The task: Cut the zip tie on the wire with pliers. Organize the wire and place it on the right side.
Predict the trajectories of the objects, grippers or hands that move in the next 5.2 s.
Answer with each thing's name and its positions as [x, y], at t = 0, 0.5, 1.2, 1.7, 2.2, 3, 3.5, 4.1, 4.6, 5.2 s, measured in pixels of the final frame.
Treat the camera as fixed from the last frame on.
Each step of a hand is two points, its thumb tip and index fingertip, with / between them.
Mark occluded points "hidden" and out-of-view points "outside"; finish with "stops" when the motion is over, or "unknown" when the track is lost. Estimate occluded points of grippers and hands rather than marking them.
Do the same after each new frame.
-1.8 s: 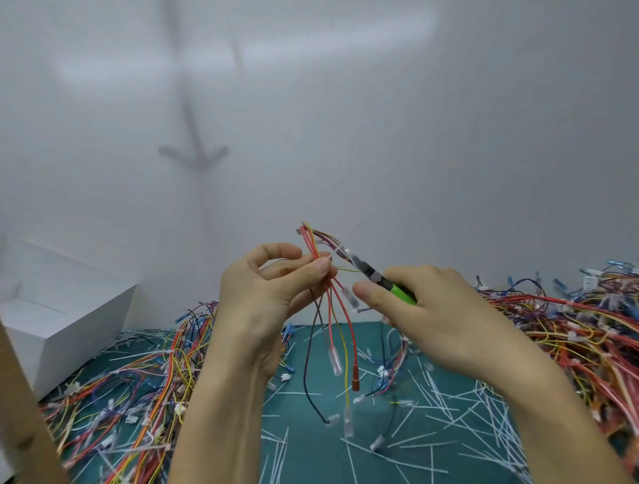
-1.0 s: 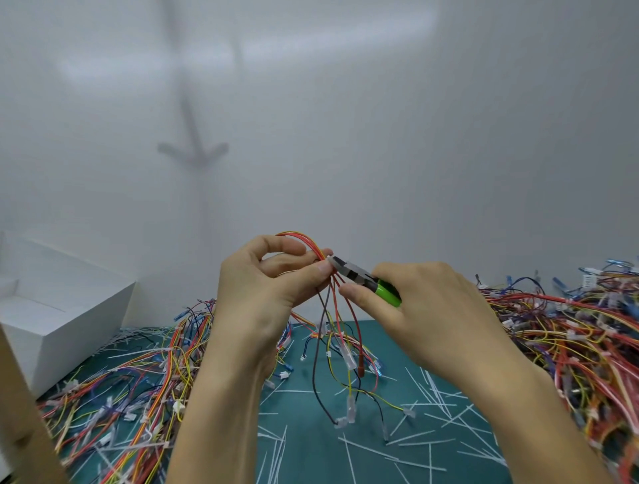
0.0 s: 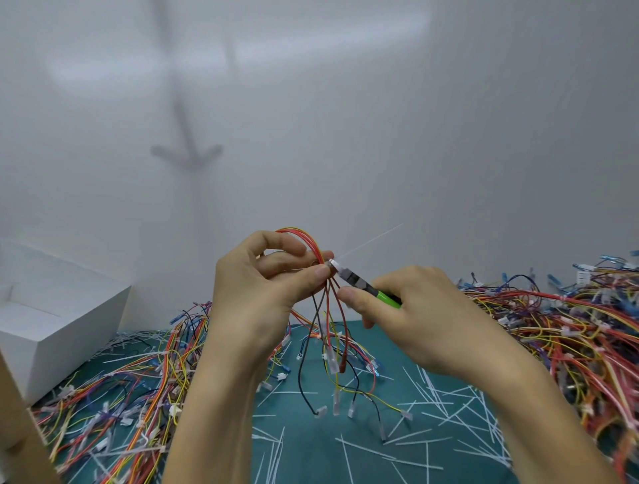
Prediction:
green-handled cutting pliers: [379, 294] [388, 267] [408, 264] [371, 310] [386, 320] [405, 398] stops
multicolored wire harness with connectors: [318, 257] [321, 259] [380, 297] [329, 327] [289, 331] [291, 323] [361, 318] [336, 305] [307, 303] [357, 303]
left hand: [328, 275]/[305, 254] [336, 282]/[311, 258] [359, 326]/[362, 326] [301, 271]/[318, 282] [295, 285]/[295, 239] [314, 306]/[322, 225] [314, 344]/[374, 329] [347, 265]/[350, 245] [310, 244]/[303, 227] [329, 331]/[353, 307]
right hand: [339, 288]/[379, 316] [353, 242]/[351, 281] [361, 266]/[363, 268] [333, 339]/[335, 331] [383, 319]/[403, 333] [375, 289]/[360, 314] [382, 250]/[375, 245] [328, 273]/[324, 249] [306, 288]/[304, 271] [364, 243]/[354, 242]

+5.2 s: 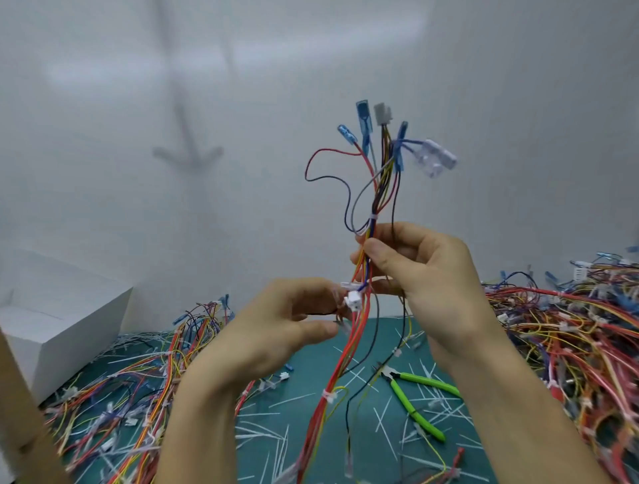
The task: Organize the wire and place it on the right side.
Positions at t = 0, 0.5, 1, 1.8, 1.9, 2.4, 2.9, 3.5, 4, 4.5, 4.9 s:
multicolored wire harness with connectors: [361, 299] [388, 293] [389, 292] [353, 291] [346, 301] [288, 289] [274, 289] [325, 293] [356, 280] [361, 273] [361, 278]
left hand: [334, 328]/[357, 304] [336, 298]/[337, 282] [339, 308]/[342, 275] [362, 262]/[371, 260] [365, 273]/[372, 265] [287, 243]/[295, 237] [264, 233]/[269, 226] [330, 245]/[337, 231] [308, 225]/[337, 250] [378, 287]/[357, 272] [322, 252]/[333, 246]
right hand: [367, 241]/[359, 240] [393, 234]/[385, 230] [392, 237]/[388, 231] [360, 247]/[360, 242] [351, 256]/[351, 250] [372, 260]/[371, 233] [328, 286]/[355, 284] [324, 263]/[314, 252] [367, 244]/[370, 236] [377, 235]/[384, 235] [382, 235]/[386, 235]

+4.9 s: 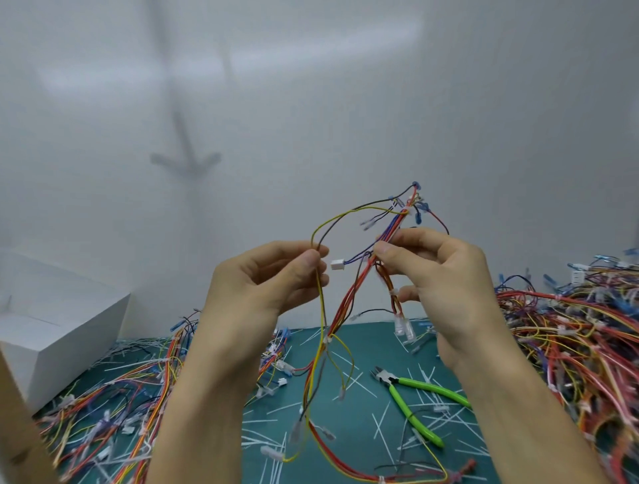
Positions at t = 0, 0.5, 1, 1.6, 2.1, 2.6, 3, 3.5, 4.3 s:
multicolored wire harness with connectors: [355, 284] [356, 287] [363, 284] [359, 263] [345, 237] [341, 245] [367, 291] [342, 319] [366, 317]
left hand: [316, 259]/[327, 253] [304, 263]/[322, 272] [361, 337]/[364, 322] [335, 322]/[331, 332] [285, 278]/[290, 278] [284, 289]/[290, 284] [309, 323]/[270, 255] [322, 260]/[315, 242] [365, 322]/[357, 304]
right hand: [376, 241]/[380, 241] [378, 241]/[380, 241] [396, 227]/[401, 226] [413, 223]/[411, 220] [414, 223]/[417, 219] [407, 227]/[407, 217] [378, 254]/[374, 248] [345, 283]/[314, 285] [379, 247]/[368, 241]

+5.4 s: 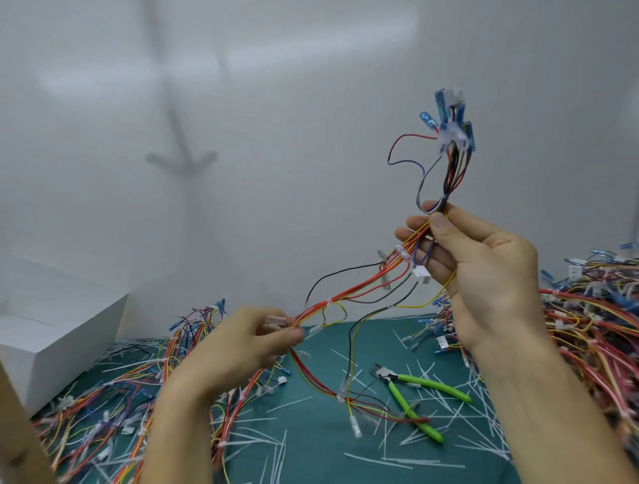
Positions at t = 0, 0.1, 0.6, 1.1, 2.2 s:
multicolored wire harness with connectors: [364, 283] [359, 276] [347, 246] [345, 245] [407, 256]
left hand: [305, 329]/[304, 341] [290, 312]/[297, 327] [264, 268]/[273, 267] [269, 267]/[276, 267] [396, 288]/[402, 294]
right hand: [432, 217]/[423, 205] [431, 217]/[422, 206] [419, 222]/[411, 212] [421, 220]/[410, 210] [414, 213]/[404, 203]

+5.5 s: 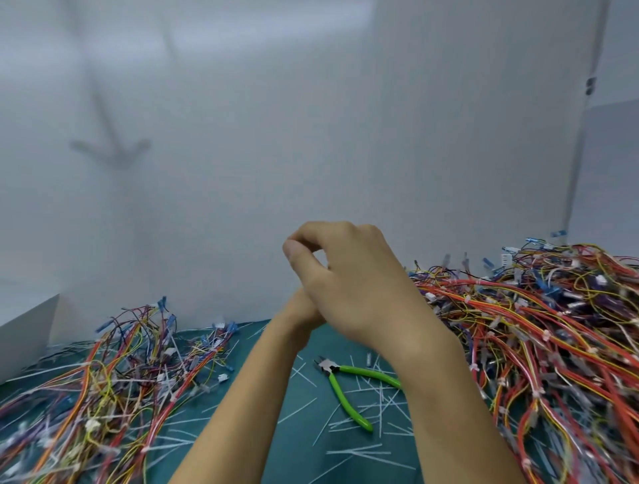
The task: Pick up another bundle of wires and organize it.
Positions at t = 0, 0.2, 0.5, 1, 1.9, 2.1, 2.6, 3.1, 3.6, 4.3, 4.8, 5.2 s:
multicolored wire harness with long zip ties: hidden hidden hidden hidden [166, 389] [185, 393] [258, 395] [278, 379] [314, 404] [316, 401] [292, 373] [337, 364]
multicolored wire harness with long zip ties: hidden hidden hidden hidden hidden hidden [185, 421] [211, 416] [253, 424] [225, 404] [222, 411] [189, 417]
right hand: [287, 238]/[284, 259] [285, 234]/[283, 260] [286, 245]/[282, 256] [267, 273]/[291, 297] [239, 274]/[269, 302] [221, 299]/[243, 340] [276, 311]/[272, 327] [304, 292]/[288, 299] [315, 316]/[309, 332] [317, 306]/[316, 312] [309, 253]/[311, 260] [345, 235]/[342, 245]

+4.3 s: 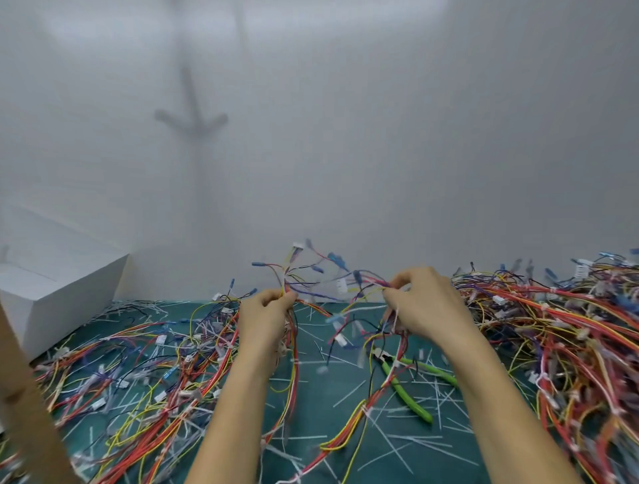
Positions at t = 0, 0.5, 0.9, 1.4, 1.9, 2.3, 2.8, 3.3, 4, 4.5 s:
multicolored wire harness with long zip ties: [382, 384] [367, 354] [413, 352] [410, 355] [375, 364] [335, 353] [326, 358] [343, 358] [365, 387] [359, 368]
multicolored wire harness with long zip ties: [294, 374] [282, 381] [249, 382] [250, 385] [298, 392] stops
left hand: [294, 292]/[300, 297] [280, 316]/[278, 317] [244, 321]/[256, 310] [235, 328]/[244, 291] [398, 324]/[406, 326] [350, 306]/[356, 305] [355, 275]/[359, 271] [330, 310]/[332, 319] [303, 282]/[291, 311] [271, 294]/[255, 307]
right hand: [389, 293]/[385, 299] [393, 240]/[394, 246] [432, 226]/[428, 235] [427, 220]/[425, 230] [396, 243]/[390, 228] [355, 282]/[357, 290] [318, 331]/[334, 346] [377, 295]/[369, 291] [378, 293]/[366, 285] [448, 258]/[433, 247]

